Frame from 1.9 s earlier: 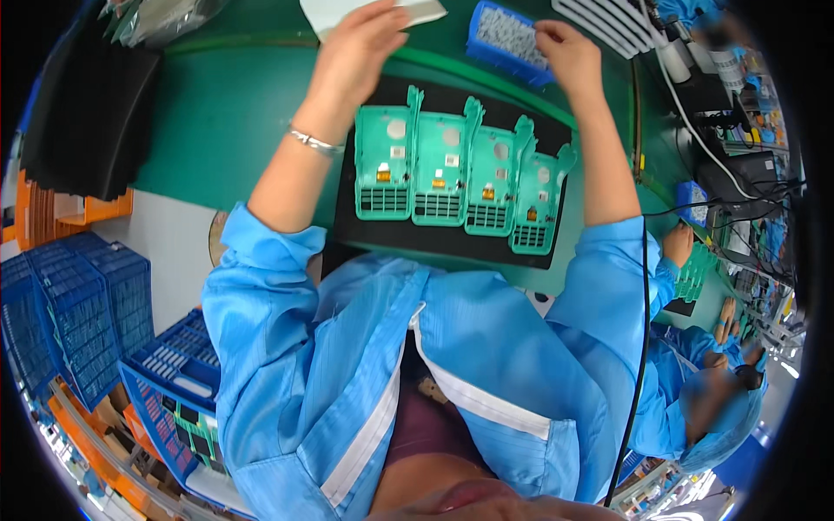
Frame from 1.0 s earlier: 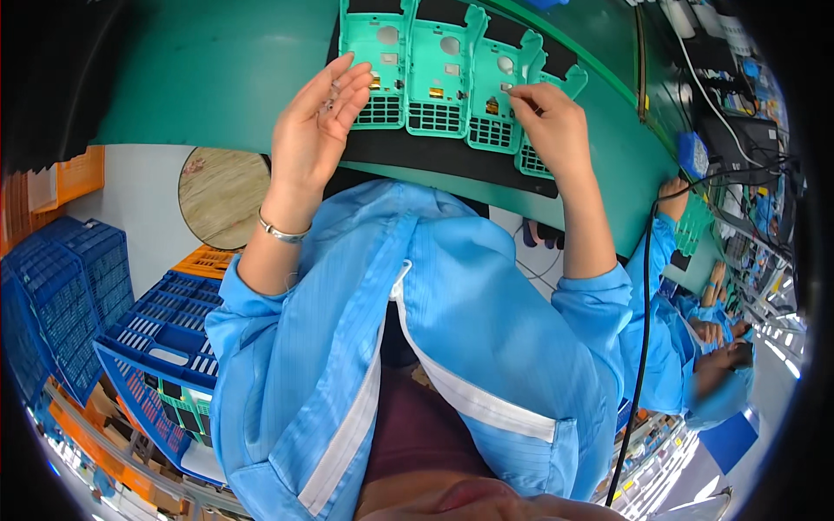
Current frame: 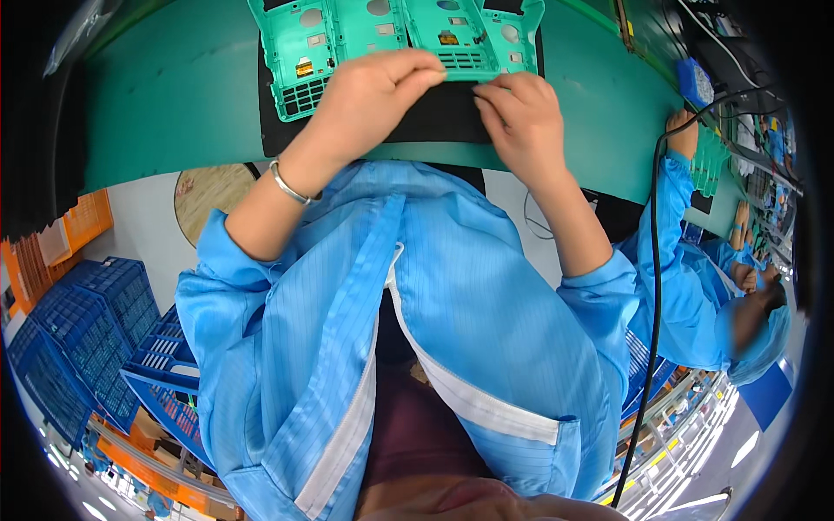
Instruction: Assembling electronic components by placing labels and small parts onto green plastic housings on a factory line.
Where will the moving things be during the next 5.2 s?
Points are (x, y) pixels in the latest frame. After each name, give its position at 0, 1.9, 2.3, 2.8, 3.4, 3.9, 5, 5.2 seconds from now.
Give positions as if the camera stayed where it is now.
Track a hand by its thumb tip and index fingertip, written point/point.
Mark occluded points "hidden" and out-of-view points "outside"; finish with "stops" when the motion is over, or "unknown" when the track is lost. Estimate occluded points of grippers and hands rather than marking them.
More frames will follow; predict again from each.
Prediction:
handful of small gray parts: hidden (370, 91) (351, 88) (354, 87) (375, 68) (380, 80) (363, 78) (337, 79)
left hand: (435, 79)/(434, 68) (361, 93)/(379, 80) (335, 91)/(347, 79) (338, 87)/(352, 82) (359, 71)/(374, 66) (364, 80)/(378, 77) (351, 83)/(362, 74) (323, 84)/(336, 77)
right hand: (484, 102)/(484, 92) (516, 59)/(517, 59) (493, 51)/(499, 54) (486, 58)/(490, 64) (507, 70)/(489, 51) (396, 85)/(397, 82) (430, 42)/(435, 46) (429, 44)/(437, 47)

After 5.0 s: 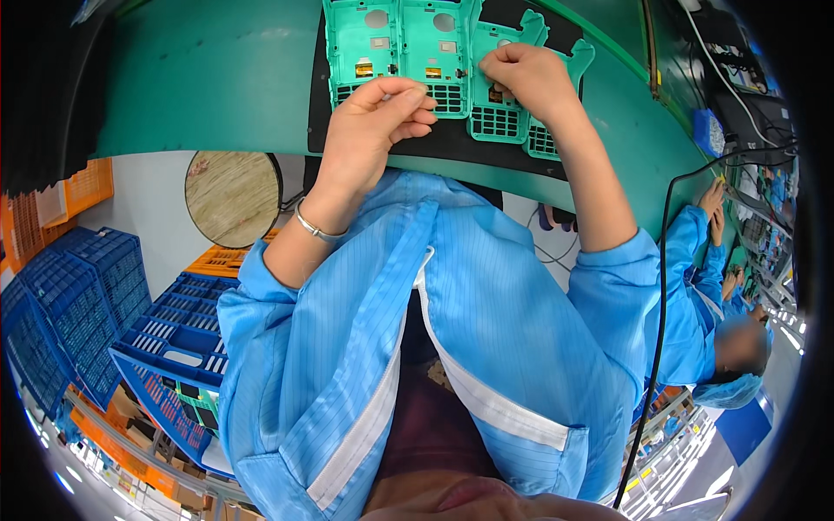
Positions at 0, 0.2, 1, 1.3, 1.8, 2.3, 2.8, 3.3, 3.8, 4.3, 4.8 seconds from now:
handful of small gray parts: (425, 91) (399, 87) (374, 69) (374, 72) hidden hidden hidden hidden (312, 74) (317, 79) hidden
left hand: (414, 93)/(423, 87) (386, 89)/(398, 84) (356, 72)/(367, 63) (356, 76)/(367, 69) (359, 84)/(378, 70) (283, 81)/(305, 63) (288, 75)/(300, 64) (291, 81)/(303, 72) (296, 84)/(311, 65) (298, 84)/(312, 73) (308, 77)/(324, 62)
right hand: (485, 66)/(486, 70) (482, 68)/(487, 71) (498, 88)/(481, 68) (472, 82)/(464, 59) (420, 58)/(429, 57) (424, 44)/(426, 43) (439, 60)/(422, 41) (381, 59)/(374, 50) (342, 66)/(343, 60) (324, 79)/(328, 73) (353, 47)/(363, 47)

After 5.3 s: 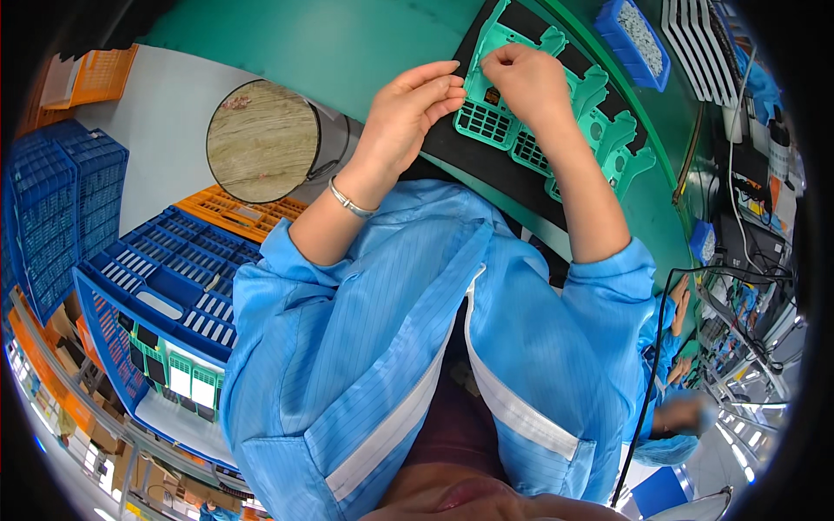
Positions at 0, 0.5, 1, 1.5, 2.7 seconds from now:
left hand: (443, 79)/(454, 67) (441, 80)/(453, 67) (446, 24)/(465, 27) (665, 26)/(651, 16) outside
right hand: (490, 64)/(491, 69) (489, 67)/(491, 68) (484, 96)/(480, 67) (620, 198)/(627, 188) (636, 177)/(648, 164)

